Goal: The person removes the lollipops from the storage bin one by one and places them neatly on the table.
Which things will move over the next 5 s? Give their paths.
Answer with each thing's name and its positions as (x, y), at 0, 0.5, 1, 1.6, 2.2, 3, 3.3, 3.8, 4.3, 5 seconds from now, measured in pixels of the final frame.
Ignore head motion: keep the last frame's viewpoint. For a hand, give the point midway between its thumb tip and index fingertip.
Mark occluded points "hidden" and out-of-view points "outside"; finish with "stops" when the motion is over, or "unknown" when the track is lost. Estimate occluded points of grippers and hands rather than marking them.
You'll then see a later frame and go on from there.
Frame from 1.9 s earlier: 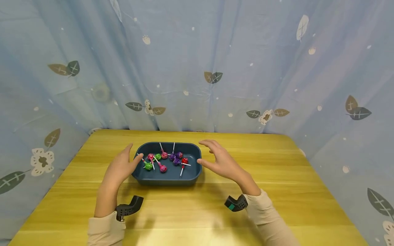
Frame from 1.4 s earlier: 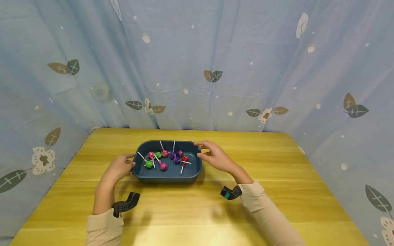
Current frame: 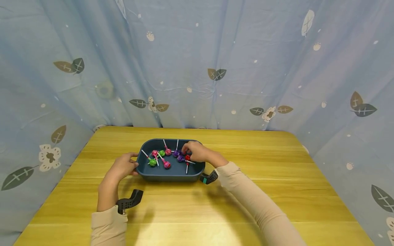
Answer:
red lollipop: (188, 159) (187, 159) (187, 160) (188, 162) (193, 159) (203, 152) (206, 150) (213, 151) (215, 155) (220, 158)
right hand: (185, 155) (184, 157) (182, 158) (183, 160) (189, 159) (200, 152) (205, 151) (211, 150) (215, 153) (219, 156)

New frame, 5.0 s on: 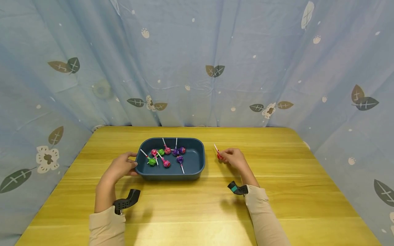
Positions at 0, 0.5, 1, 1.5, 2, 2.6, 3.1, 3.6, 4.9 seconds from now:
right hand: (218, 154) (219, 157) (219, 157) (221, 156) (223, 152) (211, 147) (189, 150) (172, 151) (158, 163)

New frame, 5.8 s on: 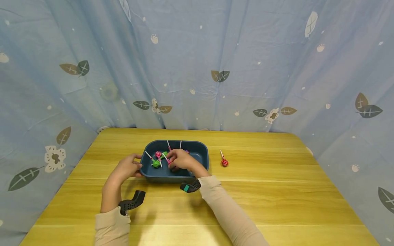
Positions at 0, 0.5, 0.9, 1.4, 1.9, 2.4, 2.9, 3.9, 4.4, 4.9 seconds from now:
pink lollipop: (170, 161) (175, 161) (182, 160) (190, 162) (199, 162) (211, 160) (221, 156) (234, 155) (234, 157) (233, 162)
right hand: (165, 163) (170, 161) (177, 158) (186, 160) (194, 160) (208, 158) (218, 154) (232, 152) (233, 154) (231, 157)

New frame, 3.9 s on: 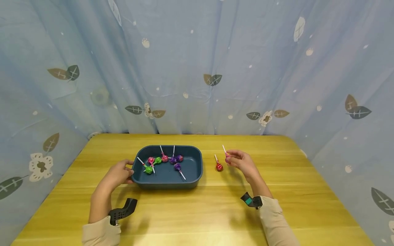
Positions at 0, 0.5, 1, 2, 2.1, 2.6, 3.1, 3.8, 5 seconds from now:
pink lollipop: (228, 158) (228, 161) (227, 165) stops
right hand: (226, 155) (227, 157) (225, 161) (224, 162) (224, 162) (223, 163) (222, 163) (225, 158) (186, 151)

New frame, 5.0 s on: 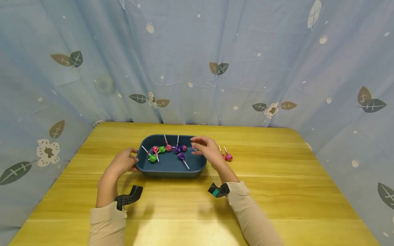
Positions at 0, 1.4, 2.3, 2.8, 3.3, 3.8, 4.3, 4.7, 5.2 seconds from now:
green lollipop: (152, 158) (152, 158) (152, 158) (149, 158) (150, 157) (158, 154) (166, 153) (174, 153) (182, 153)
right hand: (190, 142) (153, 146) (149, 153) (146, 158) (148, 157) (156, 154) (164, 151) (173, 150) (181, 148)

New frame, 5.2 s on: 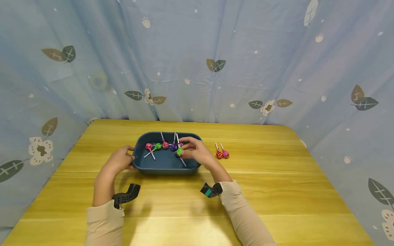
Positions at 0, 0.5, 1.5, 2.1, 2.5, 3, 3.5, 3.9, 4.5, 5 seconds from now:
green lollipop: (179, 150) (187, 147) (199, 142) (216, 138) (224, 139) (230, 145) (232, 150) (232, 153) stops
right hand: (178, 146) (186, 144) (199, 139) (216, 135) (225, 135) (230, 141) (231, 147) (231, 150) stops

